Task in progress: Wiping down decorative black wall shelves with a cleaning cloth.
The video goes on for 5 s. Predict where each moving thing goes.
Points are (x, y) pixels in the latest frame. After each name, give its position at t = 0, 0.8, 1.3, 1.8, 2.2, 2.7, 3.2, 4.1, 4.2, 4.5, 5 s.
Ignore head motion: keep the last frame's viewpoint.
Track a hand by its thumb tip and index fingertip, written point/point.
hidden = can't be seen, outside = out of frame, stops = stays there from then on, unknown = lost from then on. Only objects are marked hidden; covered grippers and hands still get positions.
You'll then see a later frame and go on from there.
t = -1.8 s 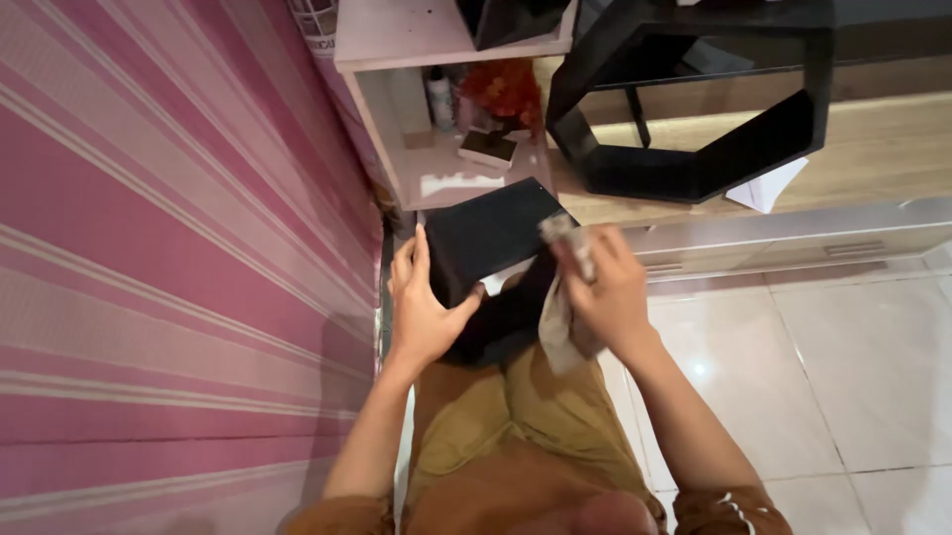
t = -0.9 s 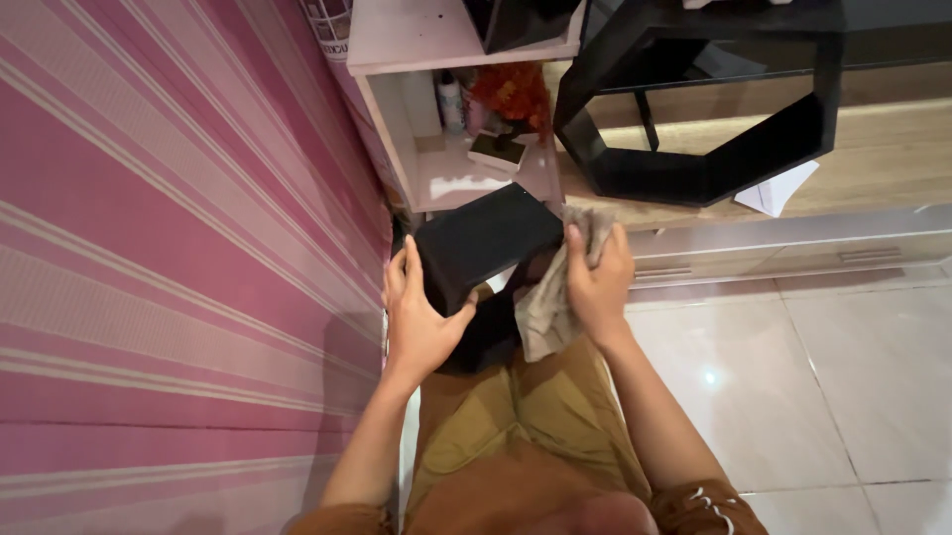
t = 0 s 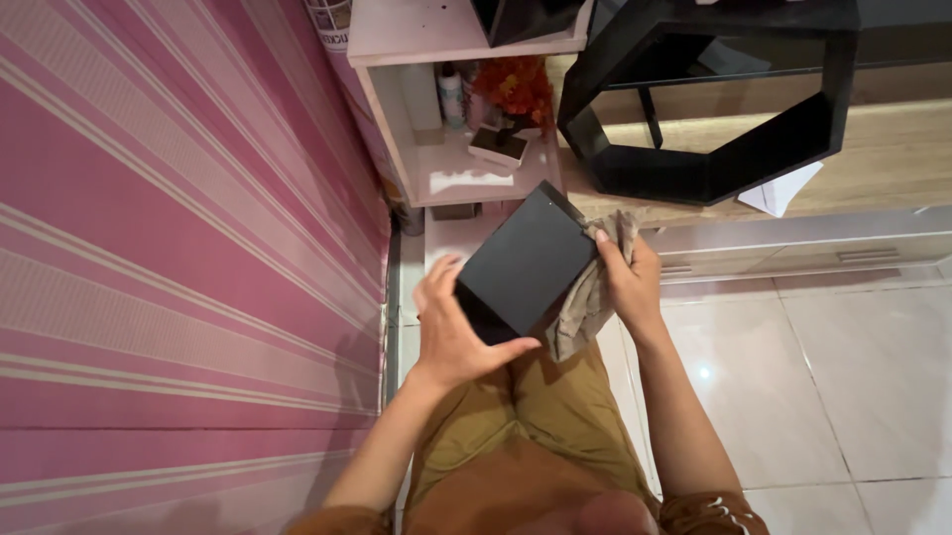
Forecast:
small black polygonal wall shelf: (524, 270) (531, 267) (527, 261) (515, 274) (505, 262) (476, 289) (498, 292) (487, 307) (487, 308) (495, 311) (506, 295)
beige cleaning cloth: (586, 294) (596, 284) (570, 329) (570, 286) (532, 318) (537, 318) (552, 336) (541, 332) (540, 332) (556, 321) (540, 346)
left hand: (533, 344)/(455, 262) (562, 336)/(512, 256) (559, 336)/(493, 254) (540, 344)/(480, 263) (509, 330)/(439, 260) (470, 363)/(412, 277) (514, 324)/(474, 256) (499, 350)/(462, 265) (500, 351)/(460, 267) (495, 362)/(455, 280) (511, 350)/(459, 290)
right hand: (602, 236)/(598, 232) (576, 222)/(587, 217) (528, 285)/(522, 265) (556, 231)/(563, 221) (521, 275)/(516, 254) (514, 261)/(522, 247) (504, 275)/(506, 257) (487, 274)/(486, 260) (484, 270)/(486, 258) (520, 248)/(524, 237) (489, 281)/(485, 261)

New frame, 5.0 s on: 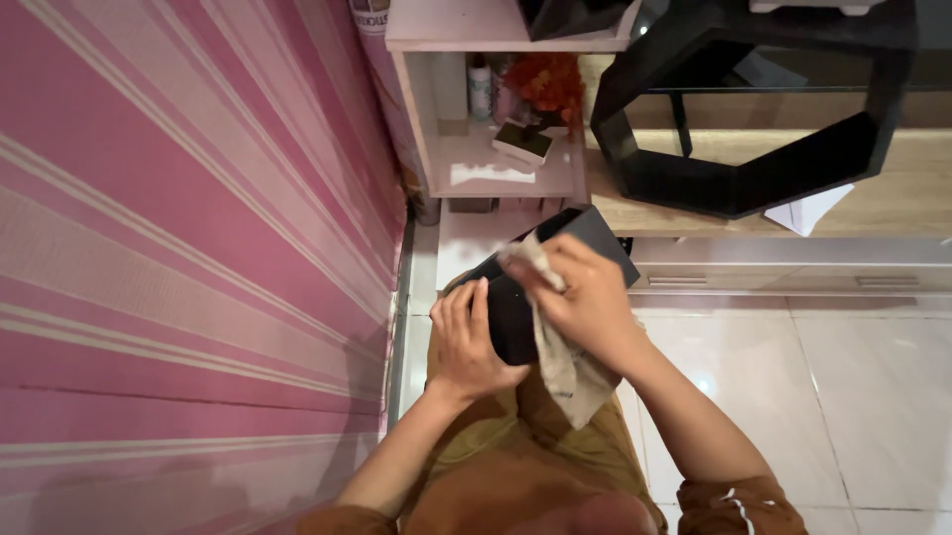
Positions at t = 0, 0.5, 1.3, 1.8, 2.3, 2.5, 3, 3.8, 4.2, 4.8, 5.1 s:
small black polygonal wall shelf: (528, 290) (505, 296) (506, 282) (509, 273) (512, 283) (515, 282) (514, 288) (515, 273) (518, 271) (512, 270) (526, 265)
beige cleaning cloth: (562, 342) (553, 325) (590, 307) (538, 344) (602, 298) (608, 300) (587, 282) (596, 318) (590, 295) (588, 303) (613, 305)
left hand: (528, 345)/(482, 281) (526, 351)/(462, 274) (516, 340)/(453, 266) (510, 330)/(449, 262) (521, 343)/(456, 267) (542, 340)/(469, 257) (544, 335)/(495, 261) (539, 322)/(467, 242) (548, 318)/(482, 239) (534, 320)/(460, 245) (515, 324)/(446, 250)
right hand: (515, 274)/(513, 253) (525, 258)/(527, 248) (567, 240)/(579, 232) (497, 290)/(502, 277) (581, 244)/(587, 235) (587, 248)/(588, 241) (547, 216)/(553, 201) (578, 266)/(586, 243) (593, 240)/(600, 227) (591, 245)/(596, 231) (596, 239)/(597, 232)

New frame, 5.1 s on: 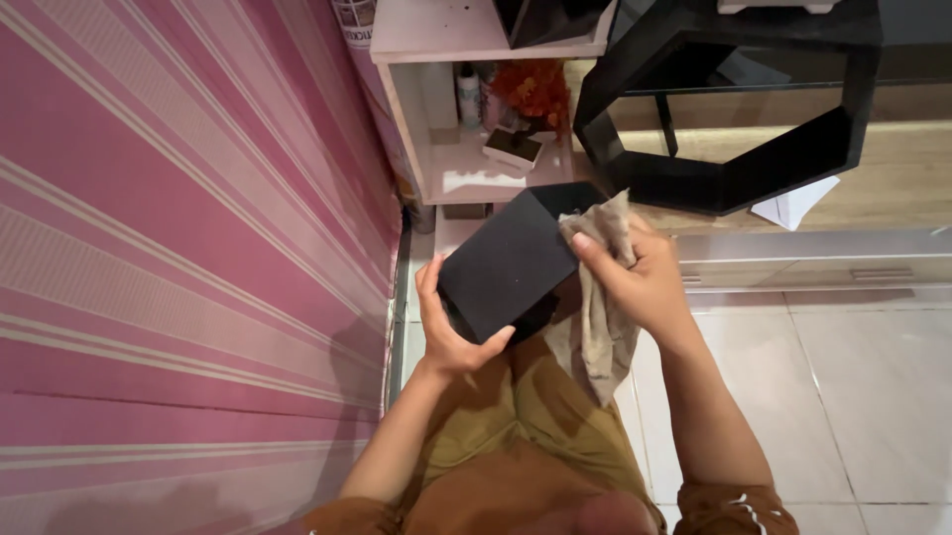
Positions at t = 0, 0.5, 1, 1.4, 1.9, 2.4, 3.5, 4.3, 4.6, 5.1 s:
small black polygonal wall shelf: (515, 267) (509, 287) (516, 292) (513, 301) (523, 294) (519, 287) (516, 287) (512, 295) stops
beige cleaning cloth: (601, 305) (574, 332) (593, 331) (573, 328) (607, 320) (549, 353) (540, 348) (598, 324) (592, 320) (581, 339)
left hand: (507, 327)/(435, 255) (486, 336)/(449, 247) (523, 336)/(495, 239) (523, 336)/(495, 244) (531, 339)/(502, 242) (525, 332)/(504, 236) (513, 330)/(492, 239) (498, 344)/(467, 250) (491, 342)/(457, 247) (478, 348)/(444, 256)
right hand: (582, 240)/(583, 233) (550, 278)/(554, 270) (560, 261)/(571, 257) (517, 273)/(512, 257) (586, 244)/(594, 240) (526, 306)/(526, 289) (506, 306)/(500, 285) (580, 252)/(584, 246) (585, 241)/(581, 240) (582, 258)/(579, 268)

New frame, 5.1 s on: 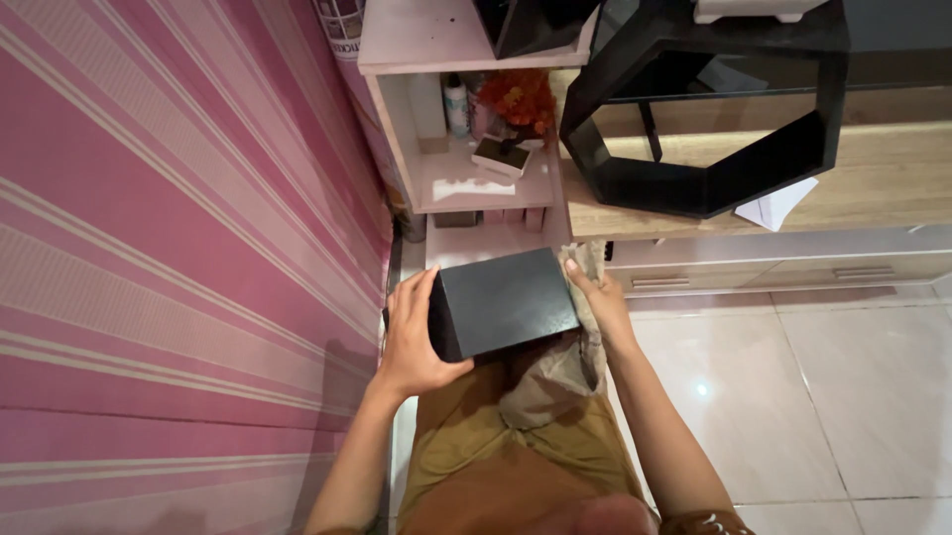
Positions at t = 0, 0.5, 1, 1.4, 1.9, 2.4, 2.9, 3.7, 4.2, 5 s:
small black polygonal wall shelf: (500, 305) (505, 299) (492, 293) (500, 285) (500, 288) (501, 286) stops
beige cleaning cloth: (571, 345) (605, 292) (580, 292) (562, 302) (560, 302) (552, 314) (581, 298) (517, 333) (581, 322) (575, 299)
left hand: (470, 357)/(434, 265) (477, 359)/(408, 285) (472, 364)/(394, 284) (520, 331)/(469, 241) (514, 332)/(471, 242) (515, 330)/(471, 241) (513, 333)/(469, 244) (504, 317)/(471, 238) (508, 332)/(468, 240) (504, 329)/(464, 243)
right hand: (571, 265)/(568, 274) (589, 222)/(584, 229) (552, 221)/(563, 218) (533, 234)/(536, 221) (523, 237)/(527, 223) (516, 241)/(524, 240) (553, 236)/(560, 231) (501, 301)/(497, 279) (588, 260)/(599, 271) (542, 223)/(555, 224)

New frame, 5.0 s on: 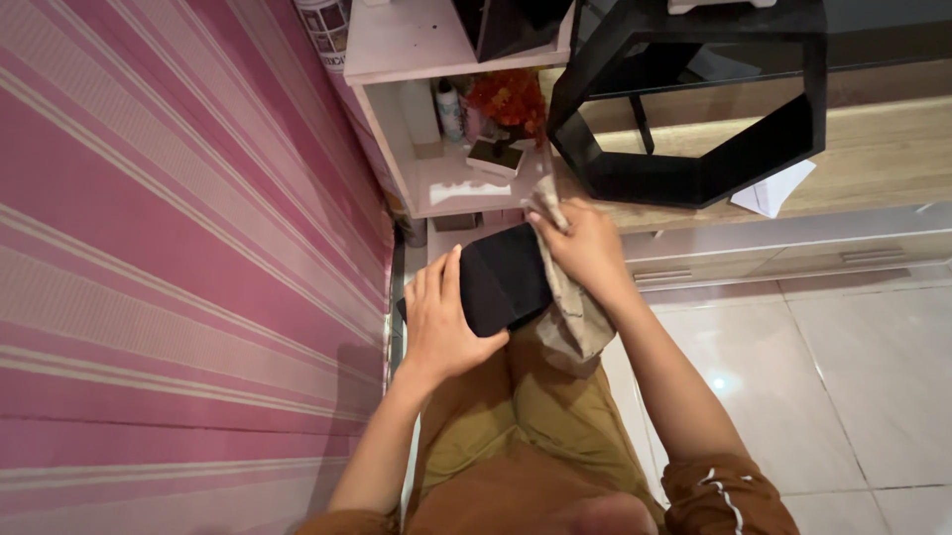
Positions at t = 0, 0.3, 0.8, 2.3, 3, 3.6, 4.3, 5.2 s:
small black polygonal wall shelf: (498, 282) (506, 278) (513, 258) (496, 281) (505, 279) (493, 289) (506, 275) (512, 280)
beige cleaning cloth: (570, 294) (582, 306) (519, 322) (556, 310) (579, 311) (533, 316) (579, 328) (588, 289)
left hand: (501, 329)/(454, 246) (506, 330)/(458, 246) (514, 302)/(462, 224) (477, 350)/(404, 287) (505, 325)/(460, 241) (513, 331)/(463, 247) (512, 322)/(468, 235) (518, 328)/(473, 241)
right hand: (531, 222)/(544, 221) (570, 241)/(583, 245) (527, 285)/(529, 265) (543, 251)/(543, 243) (555, 241)/(569, 242) (492, 240)/(494, 229) (573, 265)/(578, 258) (561, 225)/(577, 226)

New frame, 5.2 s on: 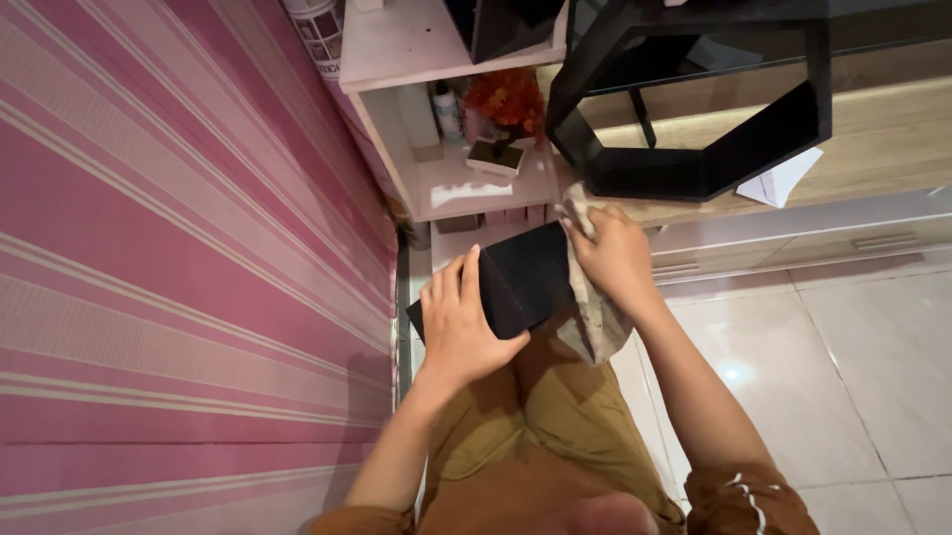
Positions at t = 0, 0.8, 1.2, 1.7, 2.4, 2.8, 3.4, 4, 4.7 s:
small black polygonal wall shelf: (515, 282) (499, 284) (508, 283) (505, 277) (504, 287) (509, 280) (502, 279) (505, 284) (497, 299)
beige cleaning cloth: (592, 288) (544, 328) (585, 286) (585, 329) (570, 292) (592, 306) (545, 334) (588, 279) (595, 283)
left hand: (522, 331)/(474, 245) (512, 325)/(468, 242) (521, 329)/(471, 245) (520, 320)/(470, 235) (520, 328)/(470, 245) (522, 324)/(472, 240) (514, 315)/(468, 234) (510, 331)/(459, 252) (478, 364)/(405, 301)
right hand: (563, 225)/(579, 225) (500, 266)/(509, 260) (552, 219)/(559, 214) (566, 267)/(576, 267) (526, 223)/(542, 225) (575, 239)/(587, 234) (499, 275)/(503, 264) (559, 220)/(565, 221) (572, 218)/(576, 214)

